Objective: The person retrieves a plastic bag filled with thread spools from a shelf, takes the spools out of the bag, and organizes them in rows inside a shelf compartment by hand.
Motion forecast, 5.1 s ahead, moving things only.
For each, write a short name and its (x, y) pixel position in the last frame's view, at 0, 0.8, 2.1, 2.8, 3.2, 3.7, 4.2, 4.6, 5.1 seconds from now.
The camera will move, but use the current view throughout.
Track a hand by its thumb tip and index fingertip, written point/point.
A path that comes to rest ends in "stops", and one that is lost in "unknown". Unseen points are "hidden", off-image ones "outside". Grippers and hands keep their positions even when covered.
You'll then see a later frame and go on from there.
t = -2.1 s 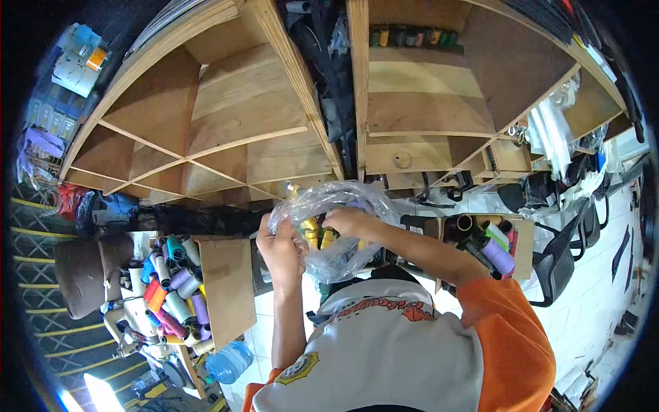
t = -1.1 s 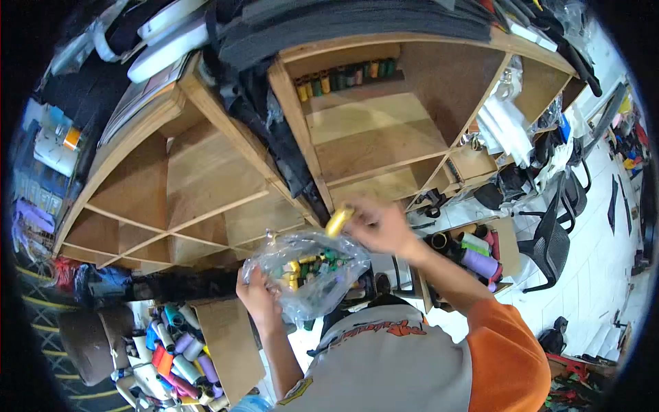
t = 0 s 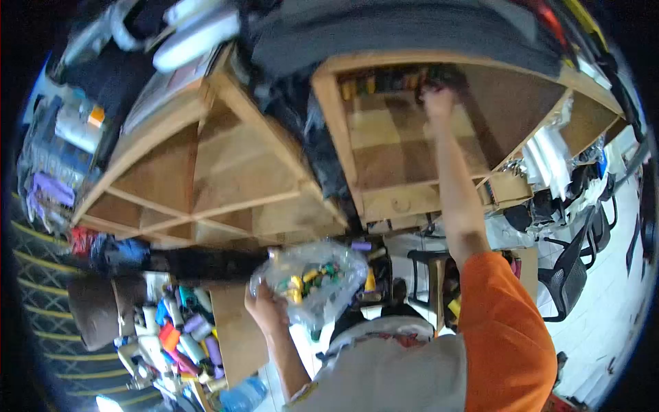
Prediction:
clear plastic bag of thread spools: (311, 280) (326, 304) (323, 288) (318, 288) (321, 287) (317, 298) (319, 300) (326, 292) (322, 288)
dark green thread spool: hidden hidden hidden hidden hidden hidden (345, 280) (434, 82) (428, 81)
left hand: (263, 278)/(263, 281) (282, 291)/(285, 294) (276, 284)/(274, 288) (275, 288)/(273, 290) (277, 284)/(276, 284) (276, 289)/(276, 290) stops
right hand: (423, 85)/(427, 86) (326, 281)/(329, 279) (442, 75)/(443, 66) (435, 69)/(438, 61) (438, 76)/(441, 67) (325, 291)/(325, 289) (357, 292)/(337, 263) (427, 86)/(440, 77) (426, 80)/(432, 80)

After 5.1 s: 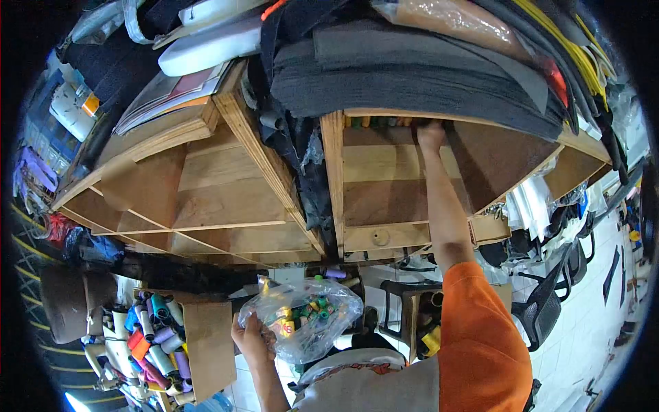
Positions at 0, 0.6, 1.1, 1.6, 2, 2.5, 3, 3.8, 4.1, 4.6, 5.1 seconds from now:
clear plastic bag of thread spools: (302, 318) (299, 321) (301, 337) (299, 332) (305, 320) (305, 322) (298, 315) (303, 340) (299, 333) (308, 318) (314, 319)
yellow thread spool: hidden hidden (289, 331) (313, 328) (441, 148) (432, 132) (426, 121) stops
cream thread spool: hidden hidden hidden hidden hidden hidden hidden hidden (345, 313) (441, 128) (438, 125)
left hand: (252, 311)/(253, 316) (253, 310)/(253, 315) (253, 325)/(254, 325) (256, 320)/(255, 321) (257, 307)/(255, 308) (256, 317)/(256, 317) (252, 313)/(251, 311) (258, 333)/(258, 329) (250, 323)/(251, 322) (260, 313)/(258, 309) (265, 311)/(264, 313)
right hand: (420, 120)/(426, 120) (370, 261)/(357, 260) (293, 338)/(285, 328) (313, 339)/(308, 324) (444, 148)/(448, 137) (426, 116)/(433, 114) (423, 133)/(422, 131) (310, 340)/(308, 337) (355, 322)/(339, 304) (436, 131)/(441, 132) (434, 122)/(439, 124)

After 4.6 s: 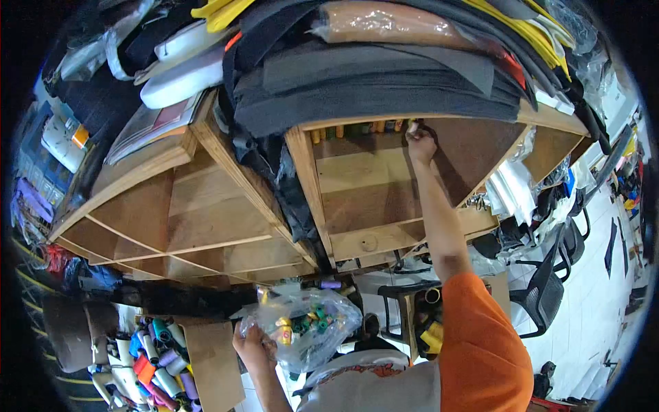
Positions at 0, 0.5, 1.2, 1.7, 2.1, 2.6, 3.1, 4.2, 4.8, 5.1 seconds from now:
clear plastic bag of thread spools: (302, 325) (307, 326) (299, 326) (310, 344) (304, 341) (315, 328) (309, 322) (322, 347) (296, 340) (289, 341)
teal green thread spool: hidden hidden hidden hidden (321, 332) (419, 127) stops
dark thread spool: hidden hidden hidden hidden hidden hidden hidden (313, 337) (345, 146) (321, 134)
left hand: (255, 324)/(253, 321) (259, 322)/(259, 324) (256, 318)/(258, 317) (269, 336)/(269, 333) (258, 331)/(258, 332) (273, 316)/(274, 317) (266, 317)/(267, 318) (273, 334)/(273, 335) (245, 336)/(246, 335) (237, 339)/(236, 338)
right hand: (409, 133)/(414, 133) (406, 124)/(411, 126) (328, 326)/(324, 324) (304, 325)/(303, 316) (328, 348)/(312, 329) (419, 110)/(420, 103) (412, 105)/(413, 100) (310, 335)/(305, 331) (344, 149)/(353, 139) (319, 140)/(321, 139)

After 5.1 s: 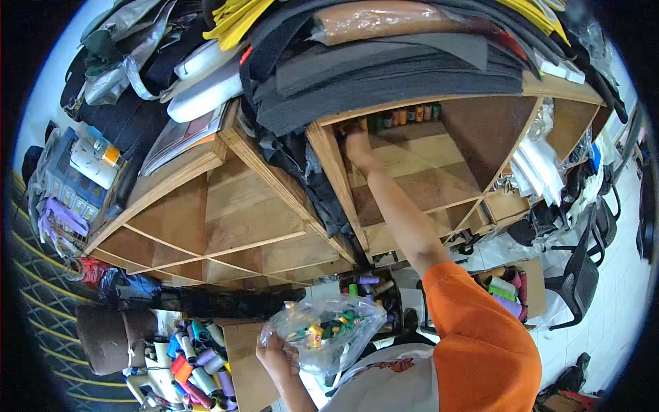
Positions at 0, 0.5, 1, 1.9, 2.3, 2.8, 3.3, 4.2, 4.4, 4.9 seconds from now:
golden yellow thread spool: hidden hidden hidden (323, 336) (321, 342) (360, 138) (347, 134) hidden hidden (347, 135)
left hand: (274, 332)/(272, 332) (272, 329)/(271, 330) (281, 324)/(281, 325) (287, 327)/(286, 327) (272, 335)/(271, 333) (275, 319)/(274, 318) (268, 321)/(268, 319) (276, 322)/(277, 322) (283, 329)/(284, 326) (276, 327)/(276, 324)
right hand: (344, 138)/(346, 136) (352, 139)/(351, 144) (362, 144)/(370, 145) (321, 347)/(321, 338) (328, 348)/(323, 333) (363, 138)/(369, 130) (349, 135)/(352, 130) (324, 327)/(321, 323) (327, 331)/(323, 331) (339, 342)/(327, 328)

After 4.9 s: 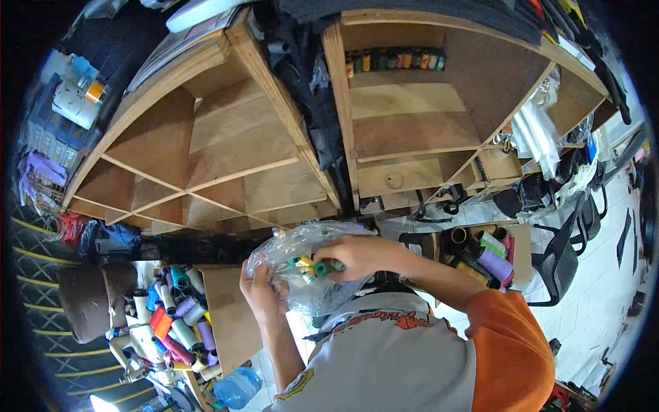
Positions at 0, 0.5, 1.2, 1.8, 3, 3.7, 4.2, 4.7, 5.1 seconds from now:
clear plastic bag of thread spools: (311, 266) (321, 249) (314, 246) (316, 250) (315, 255) (304, 252) (309, 271) (330, 285) (341, 279)
green thread spool: (323, 269) (375, 71) (369, 72) (358, 69) stops
left hand: (263, 262)/(263, 259) (268, 245)/(268, 246) (263, 247)/(262, 244) (267, 244)/(268, 244) (260, 255)/(260, 255) (252, 254)/(250, 251) (261, 269)/(260, 267) (285, 275)/(285, 276) (296, 266)/(294, 266)
right hand: (332, 279)/(319, 263) (372, 68)/(378, 65) (365, 73)/(370, 71) (326, 259)/(315, 259) (376, 69)/(380, 66) (382, 67)/(380, 71) (319, 254)/(320, 251) (344, 270)/(344, 266) (348, 273)/(354, 265)

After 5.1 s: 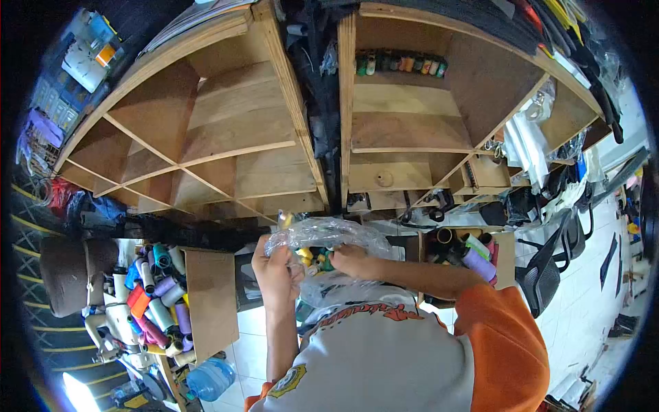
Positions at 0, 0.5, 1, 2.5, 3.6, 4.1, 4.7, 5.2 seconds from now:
clear plastic bag of thread spools: (329, 259) (322, 239) (317, 234) (310, 232) (308, 237) (303, 232) (317, 234) (323, 248)
green thread spool: (328, 261) (340, 246) (398, 65) (379, 66) stops
dark green thread spool: hidden hidden hidden (311, 235) (394, 67) (391, 66) (385, 69) (385, 69)
left hand: (285, 242)/(283, 242) (274, 223)/(274, 224) (266, 223)/(265, 219) (273, 220)/(272, 224) (259, 228)/(257, 227) (255, 225)/(255, 226) (271, 221)/(272, 222) (284, 232)/(284, 232)
right hand: (333, 263)/(338, 257) (350, 255)/(336, 240) (395, 66)/(404, 65) (318, 242)/(321, 234) (391, 70)/(397, 67) (388, 70)/(395, 69) (332, 233)/(321, 241) (293, 241)/(292, 234)

